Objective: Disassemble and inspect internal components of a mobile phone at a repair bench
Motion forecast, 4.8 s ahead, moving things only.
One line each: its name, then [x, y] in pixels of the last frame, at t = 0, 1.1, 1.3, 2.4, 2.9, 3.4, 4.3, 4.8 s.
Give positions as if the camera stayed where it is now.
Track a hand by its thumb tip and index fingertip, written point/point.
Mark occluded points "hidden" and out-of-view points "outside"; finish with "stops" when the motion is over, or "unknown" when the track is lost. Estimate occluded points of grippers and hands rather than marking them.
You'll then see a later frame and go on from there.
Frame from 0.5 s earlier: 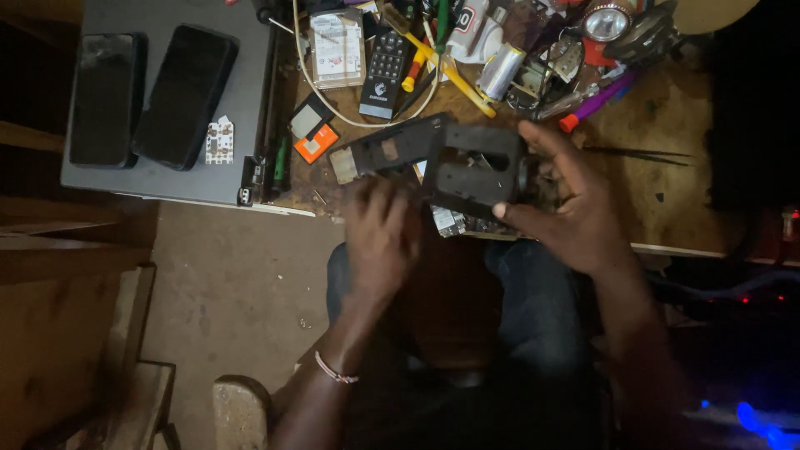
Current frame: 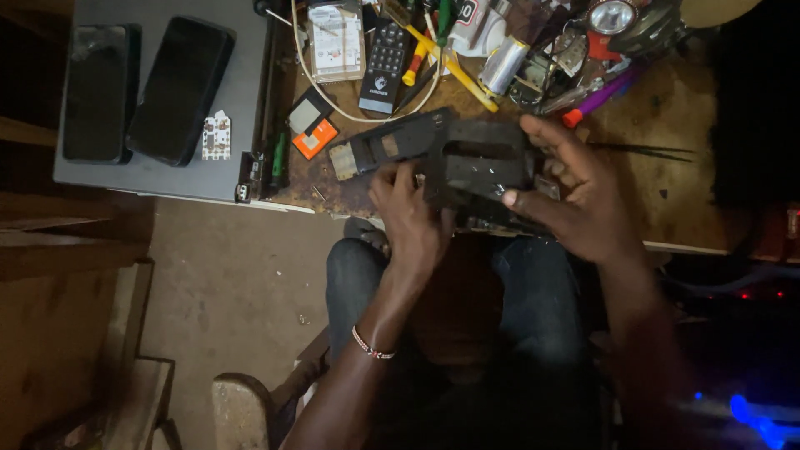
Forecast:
black metal circuit board holder: [488, 172] [535, 219] [587, 225] [693, 141] [676, 143] stops
black tweezers: [640, 150] [640, 150] [640, 150] hidden [524, 196] [489, 214] [478, 128] [490, 128]
left hand: [443, 201]/[439, 175] [437, 171]/[419, 173] [477, 160]/[468, 163] [530, 199]/[515, 198] [523, 230]/[511, 234] [479, 260]/[476, 263] [425, 282]/[428, 282] [414, 233]/[407, 229]
right hand: [509, 198]/[526, 124] [545, 264]/[604, 204] [590, 263]/[675, 227] [675, 116]/[763, 68] [588, 199]/[585, 186] [525, 226]/[517, 212] [495, 158]/[490, 139] [463, 203]/[452, 191]

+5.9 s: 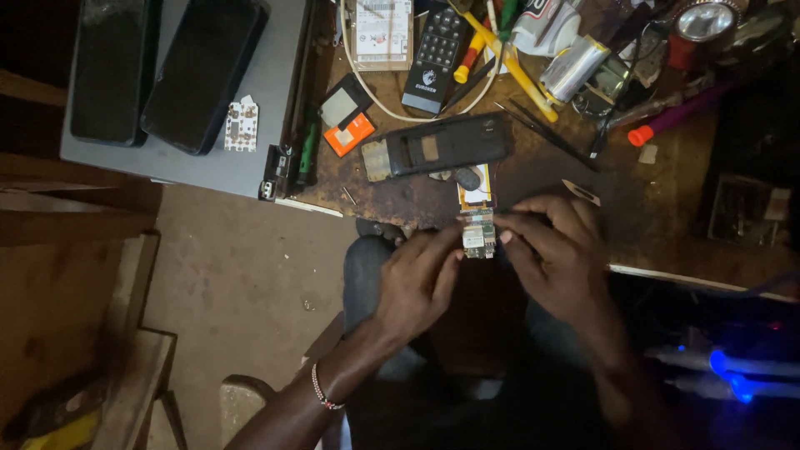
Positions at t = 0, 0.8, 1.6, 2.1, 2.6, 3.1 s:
left hand: [459, 251]/[464, 224] [453, 245]/[471, 213] [451, 240]/[456, 216] [457, 242]/[456, 213] [458, 237]/[460, 209] [452, 234]/[447, 205]
right hand: [511, 226]/[494, 216] [497, 232]/[483, 220] [494, 229]/[483, 213] [495, 222]/[487, 212] [488, 231]/[486, 220] [490, 231]/[494, 216]

